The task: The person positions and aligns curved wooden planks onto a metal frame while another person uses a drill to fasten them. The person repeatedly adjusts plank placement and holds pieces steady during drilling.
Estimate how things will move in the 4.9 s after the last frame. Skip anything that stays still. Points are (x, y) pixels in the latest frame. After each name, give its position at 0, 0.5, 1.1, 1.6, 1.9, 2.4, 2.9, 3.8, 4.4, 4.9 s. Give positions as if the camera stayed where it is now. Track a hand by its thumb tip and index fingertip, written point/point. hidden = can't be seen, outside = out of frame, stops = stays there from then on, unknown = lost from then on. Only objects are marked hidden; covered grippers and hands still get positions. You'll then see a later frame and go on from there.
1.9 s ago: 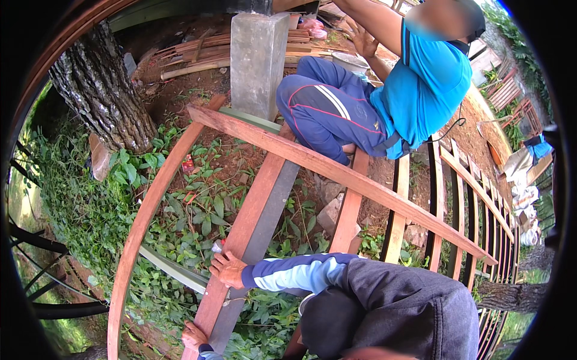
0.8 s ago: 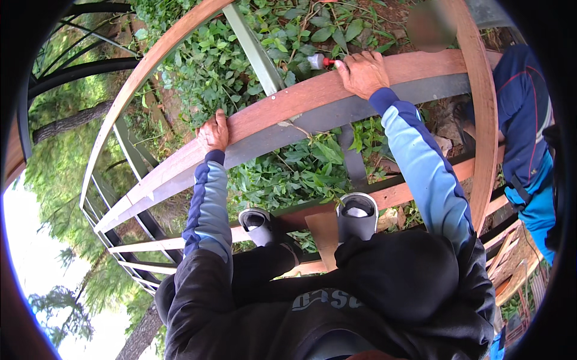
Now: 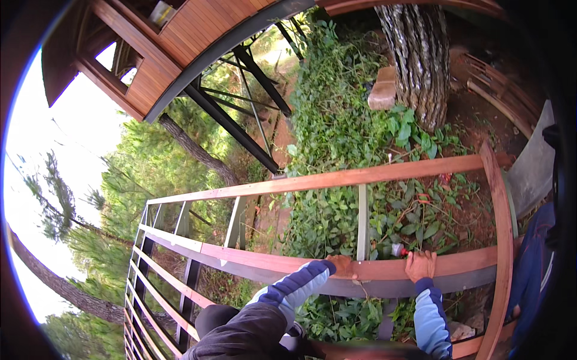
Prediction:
left hand: (357, 279)/(346, 262) (356, 278)/(351, 260) (357, 275)/(349, 256) (356, 275)/(349, 255) (356, 276)/(349, 255) (353, 275)/(347, 253) (349, 275)/(340, 253) stops
right hand: (411, 254)/(415, 258) (402, 261)/(412, 255) (401, 263)/(412, 252) (400, 264)/(412, 252) (400, 264)/(412, 252) (398, 266)/(409, 255) stops

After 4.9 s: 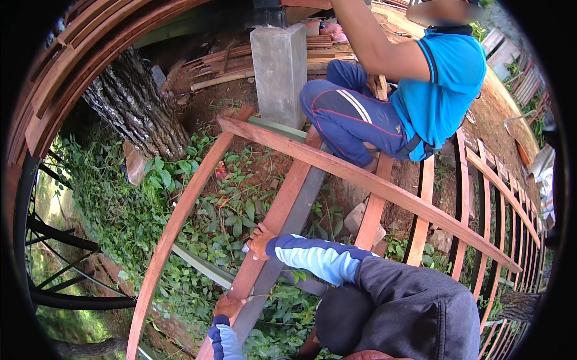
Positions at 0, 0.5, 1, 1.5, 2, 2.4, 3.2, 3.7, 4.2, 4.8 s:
right hand: (257, 259)/(253, 245) (257, 260)/(253, 246) (257, 259)/(253, 245) (257, 258)/(254, 244) (257, 259)/(253, 244) (257, 259)/(254, 244) (256, 259)/(253, 245) (255, 254)/(253, 242) (251, 242)/(259, 240) (251, 242)/(258, 240)

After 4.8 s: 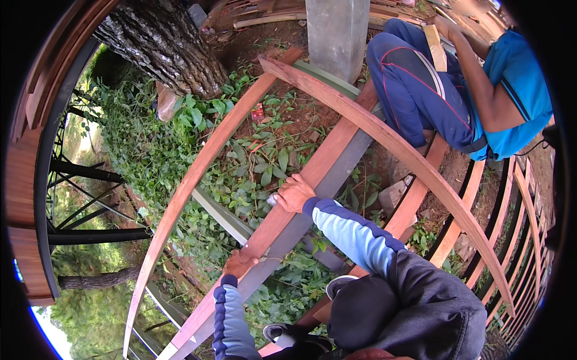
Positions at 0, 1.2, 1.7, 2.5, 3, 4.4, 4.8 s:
right hand: (277, 198)/(285, 196) (283, 214)/(281, 197) (283, 211)/(279, 192) (287, 196)/(285, 170) (405, 60)/(433, 37) (387, 230)/(400, 214) (383, 234)/(398, 230)

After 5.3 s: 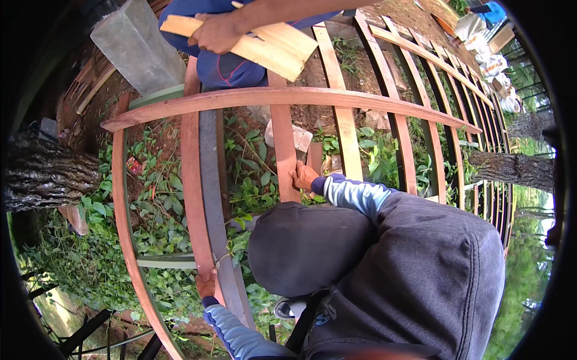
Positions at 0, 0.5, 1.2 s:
right hand: (289, 172)/(294, 163) (280, 167)/(297, 148) (277, 152)/(296, 141)

